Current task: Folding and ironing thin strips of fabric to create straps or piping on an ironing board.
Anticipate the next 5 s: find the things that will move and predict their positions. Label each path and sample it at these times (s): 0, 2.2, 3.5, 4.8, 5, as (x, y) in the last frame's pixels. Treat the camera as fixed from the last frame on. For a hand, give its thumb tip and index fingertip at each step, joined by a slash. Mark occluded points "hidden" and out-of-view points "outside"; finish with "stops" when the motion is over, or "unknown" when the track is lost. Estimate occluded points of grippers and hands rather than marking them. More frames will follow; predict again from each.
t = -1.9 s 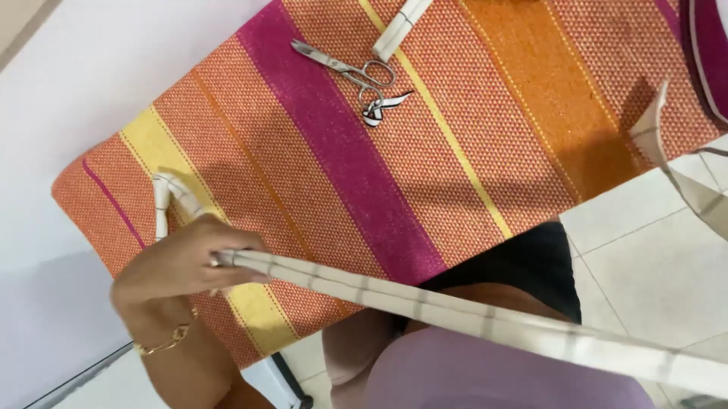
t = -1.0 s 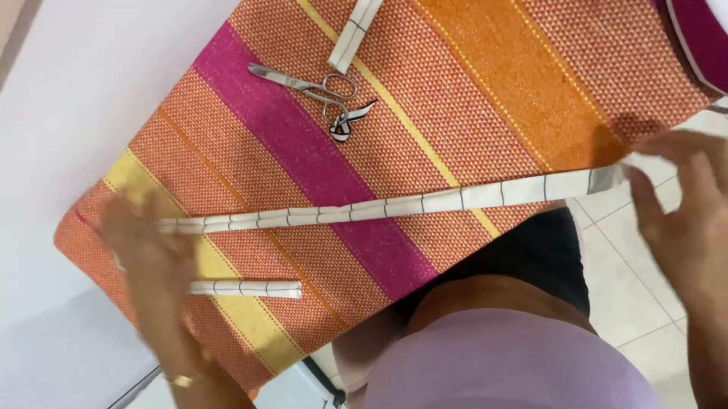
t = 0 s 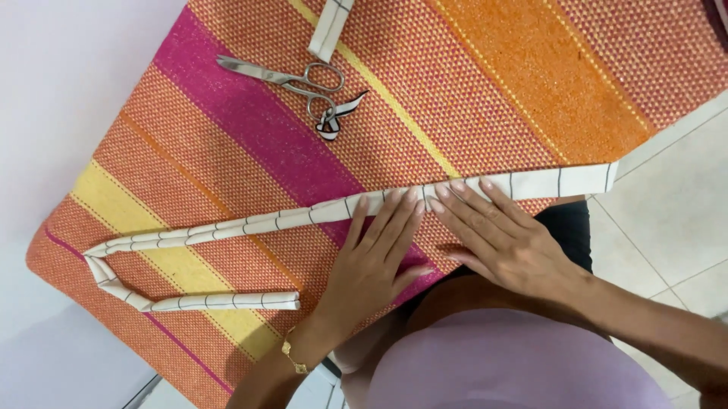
long white checked fabric strip: (353, 206) (337, 207) (297, 221) (285, 216) (285, 217)
white and magenta iron: (719, 17) (700, 156) (529, 202) (497, 201) (498, 207)
left hand: (440, 271)/(426, 204) (441, 259)/(430, 200) (404, 264)/(379, 212) (372, 249)/(343, 211) (372, 249)/(345, 215)
right hand: (439, 253)/(433, 206) (712, 209)/(710, 173) (530, 250)/(567, 209) (493, 251)/(541, 217) (489, 249)/(537, 216)

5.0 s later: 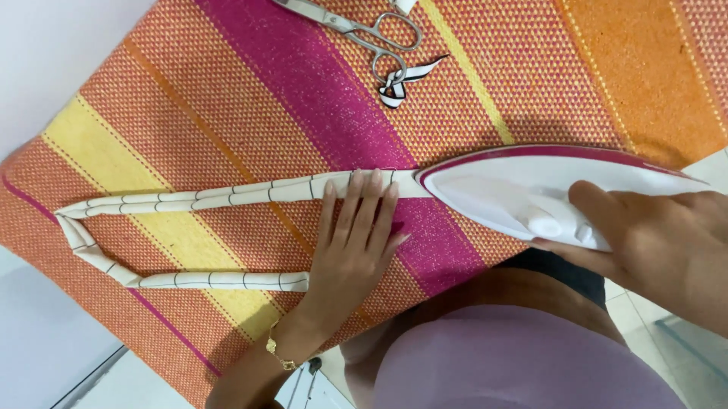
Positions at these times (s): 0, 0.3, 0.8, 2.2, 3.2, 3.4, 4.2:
long white checked fabric strip: (322, 185) (317, 188) (305, 188) (360, 182) (327, 184) (304, 187) (314, 184)
white and magenta iron: (552, 198) (530, 191) (518, 194) (625, 221) (549, 195) (496, 185) (492, 192)
left hand: (413, 231)/(395, 189) (411, 231)/(386, 189) (391, 218)/(360, 189) (396, 225)/(383, 185) (383, 217)/(360, 182) (335, 216)/(334, 185) (321, 219)/(334, 183)
right hand: (542, 241)/(599, 211) (522, 241)/(573, 199) (513, 245)/(565, 205) (617, 265)/(667, 234) (534, 247)/(581, 209) (484, 243)/(532, 200) (473, 248)/(526, 219)

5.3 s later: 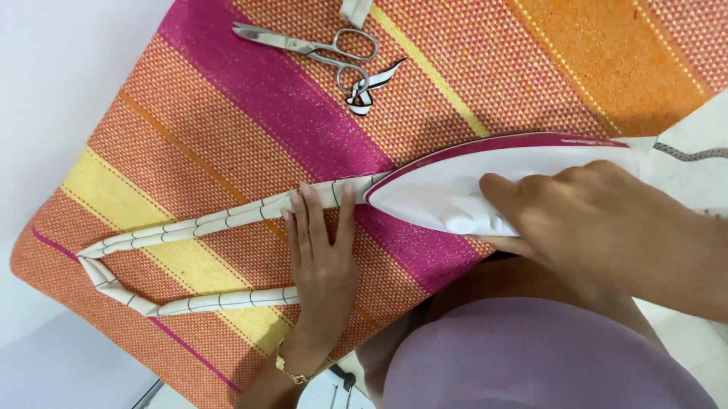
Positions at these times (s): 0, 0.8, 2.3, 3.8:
long white checked fabric strip: (307, 199) (332, 197) (301, 203) (343, 194)
white and magenta iron: (489, 185) (604, 178) (467, 185) (649, 167)
left hand: (311, 240)/(347, 193) (310, 239)/(348, 194) (321, 232)/(329, 197) (324, 230)/(327, 197)
right hand: (518, 222)/(523, 212) (588, 223)/(638, 191) (473, 229)/(514, 185) (651, 213)/(707, 181)

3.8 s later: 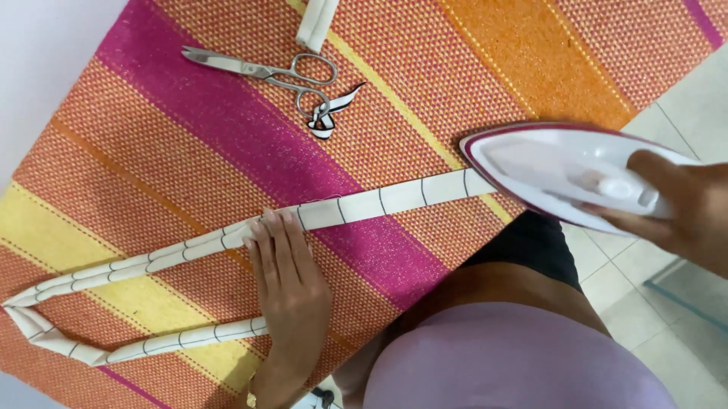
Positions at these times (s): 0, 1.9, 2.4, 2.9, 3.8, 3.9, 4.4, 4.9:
long white checked fabric strip: (309, 216) (386, 230) (417, 321) (380, 217) (392, 201) (387, 197) (386, 198) (383, 193)
white and magenta iron: (591, 178) (660, 0) stops
left hand: (291, 254)/(292, 220) (390, 253)/(380, 241) (211, 389)/(213, 371) (31, 337)/(24, 336) (486, 254)/(466, 192) (486, 248)/(465, 184) (487, 249)/(472, 185) (490, 242)/(469, 179)
right hand: (595, 218)/(639, 186) (445, 252)/(425, 200) (648, 229)/(662, 237) (609, 168)/(604, 154) (486, 228)/(488, 173) (485, 222)/(486, 166) (489, 234)/(492, 182) (484, 229)/(487, 168)

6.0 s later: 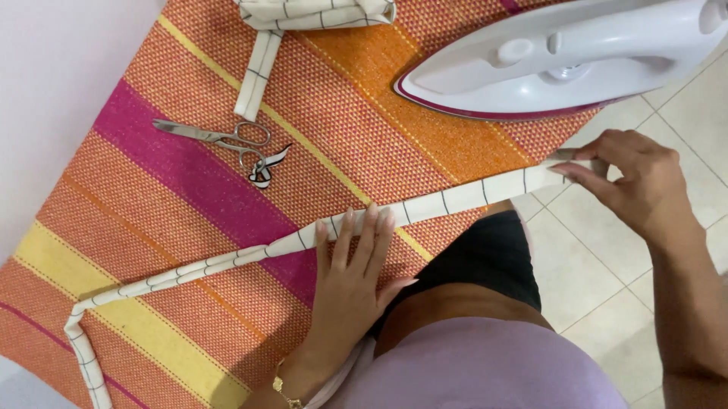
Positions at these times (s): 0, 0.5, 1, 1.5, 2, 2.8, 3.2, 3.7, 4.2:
long white checked fabric strip: (332, 228) (318, 237) (307, 240) (299, 244) (300, 248) (286, 259) (283, 258) (304, 253) (296, 248)
metal scissors with ribbon: (216, 137) (216, 137) (216, 137) (216, 137) (210, 134) (506, 208) (480, 204) (445, 225) (440, 209)
left hand: (420, 279)/(393, 217) (445, 277)/(419, 215) (444, 273)/(419, 214) (445, 268)/(416, 214) (403, 245)/(396, 217) (413, 192)/(414, 195) (416, 194)/(418, 193) (374, 263)/(372, 259) (380, 232)/(373, 239)
right hand: (560, 172)/(580, 162) (414, 217)/(439, 189) (421, 197)/(424, 192) (291, 165)/(304, 154) (270, 143)/(216, 116) (521, 262)/(525, 217) (497, 249)/(489, 214) (456, 247)/(455, 233) (440, 228)/(436, 212)

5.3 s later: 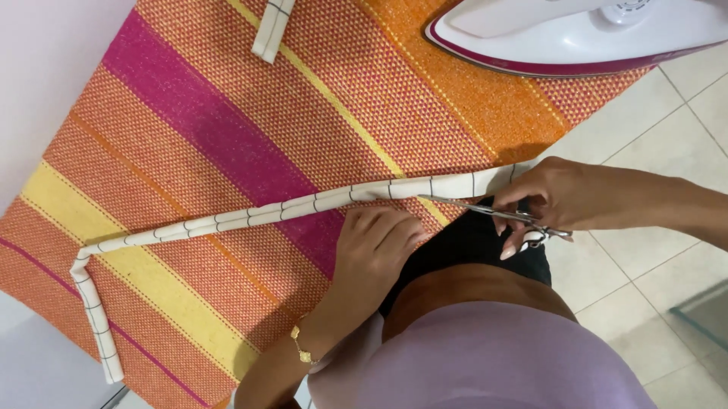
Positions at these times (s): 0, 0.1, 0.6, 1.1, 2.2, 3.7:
long white checked fabric strip: (336, 198) (336, 198) (336, 198) (336, 198) (336, 198) (329, 184)
metal scissors with ribbon: (489, 210) (488, 209) (489, 207) (346, 117) (335, 91) (335, 91)
left hand: (428, 228)/(421, 230) (430, 236)/(423, 236) (435, 243)/(427, 242) (427, 245)/(421, 247) (207, 111)/(149, 66) (196, 248)/(176, 217)
right hand: (531, 219)/(514, 238) (522, 228)/(507, 233) (512, 255)/(510, 234) (404, 118)/(356, 102) (549, 169)/(533, 138) (553, 162)/(550, 130)

